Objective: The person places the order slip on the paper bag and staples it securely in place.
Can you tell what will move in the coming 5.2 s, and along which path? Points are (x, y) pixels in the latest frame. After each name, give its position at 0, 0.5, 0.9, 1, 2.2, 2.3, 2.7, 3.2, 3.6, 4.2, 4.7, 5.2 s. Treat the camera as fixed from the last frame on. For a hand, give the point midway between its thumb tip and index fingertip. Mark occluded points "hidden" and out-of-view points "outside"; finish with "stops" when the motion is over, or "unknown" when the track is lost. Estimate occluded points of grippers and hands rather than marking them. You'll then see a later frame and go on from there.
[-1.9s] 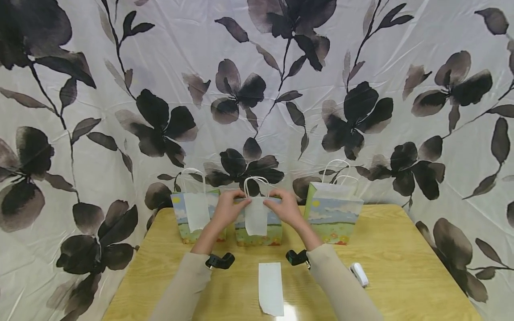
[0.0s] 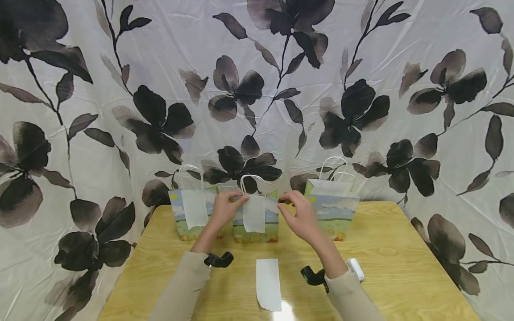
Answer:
small white stapler: (357, 269) (357, 269) (357, 269) (357, 269) (355, 268) (353, 267) (344, 260) (316, 243) (305, 237) (297, 222) (290, 210) (262, 200)
right hand: (271, 202) (330, 241) (359, 256) (360, 257) (346, 268) unknown

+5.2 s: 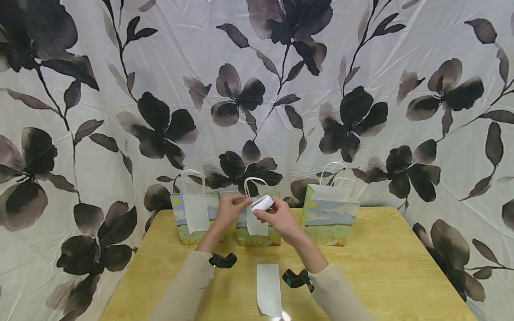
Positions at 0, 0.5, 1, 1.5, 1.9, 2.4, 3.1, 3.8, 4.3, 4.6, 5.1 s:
small white stapler: (263, 204) (266, 194) (260, 196) (257, 197) (257, 195) (256, 194) (257, 196) (260, 195) (266, 193) (278, 206) (304, 223)
right hand: (250, 204) (252, 195) (247, 198) (247, 196) (246, 195) (244, 198) (245, 201) (245, 199) (250, 194) (261, 207) (287, 222)

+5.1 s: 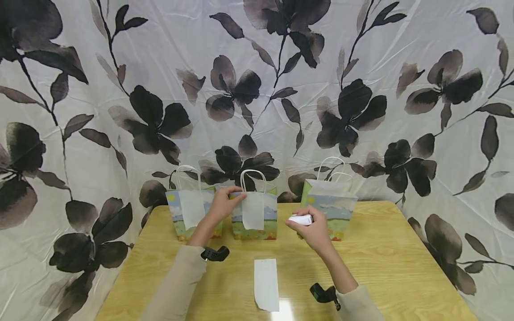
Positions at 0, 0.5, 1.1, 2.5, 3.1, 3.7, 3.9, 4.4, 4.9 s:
small white stapler: (301, 219) (316, 233) (330, 246) (354, 276) stops
white paper order slip: (267, 284) (267, 284) (267, 284) (267, 284) (267, 284) (266, 282) (264, 282) (268, 273) (281, 262)
left hand: (239, 192) (234, 188) (225, 222) (236, 273) (247, 265) (250, 258) (249, 259) (249, 254) (262, 246)
right hand: (283, 218) (298, 230) (315, 242) (340, 271) (340, 271) (340, 271) (339, 271) (339, 271) (337, 265)

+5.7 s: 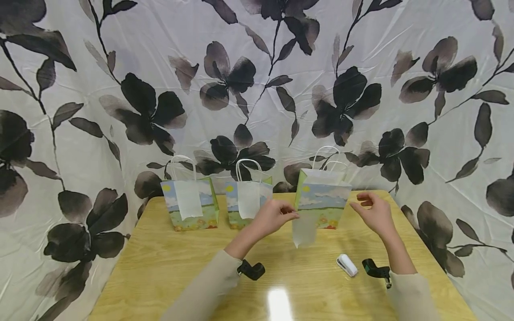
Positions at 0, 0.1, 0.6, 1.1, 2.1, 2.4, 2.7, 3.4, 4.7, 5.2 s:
white paper order slip: (305, 229) (307, 226) (316, 201) stops
left hand: (291, 215) (294, 210) (306, 193) (307, 185) stops
right hand: (345, 199) (345, 196) (344, 187) (340, 187) (338, 188) (336, 187) (327, 182) (322, 184) (322, 183) (340, 232)

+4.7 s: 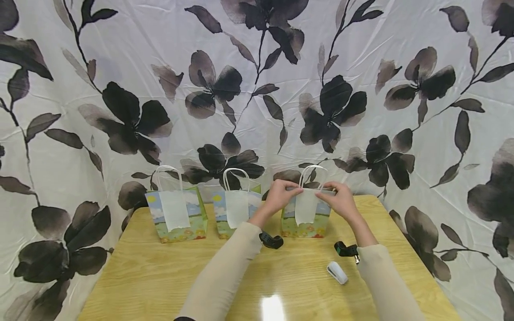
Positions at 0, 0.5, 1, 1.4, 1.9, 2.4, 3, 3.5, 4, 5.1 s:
small white stapler: (337, 273) (337, 273) (336, 270) (337, 264) (341, 258) (340, 249) (333, 234) (329, 218) (316, 193) (310, 190)
right hand: (311, 189) (330, 239) (324, 272) (326, 265) (326, 254) (324, 242) (315, 231) (311, 214) (303, 192) (300, 188)

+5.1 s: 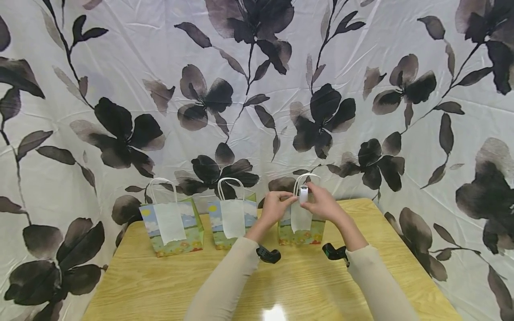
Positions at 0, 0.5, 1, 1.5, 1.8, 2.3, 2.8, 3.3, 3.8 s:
small white stapler: (304, 195) (303, 195) (304, 195) (303, 195) (303, 196) (303, 195) (301, 193) (307, 193) (345, 211)
right hand: (294, 194) (291, 197) (291, 198) (289, 199) (289, 199) (288, 200) (286, 198) (292, 195) (324, 209)

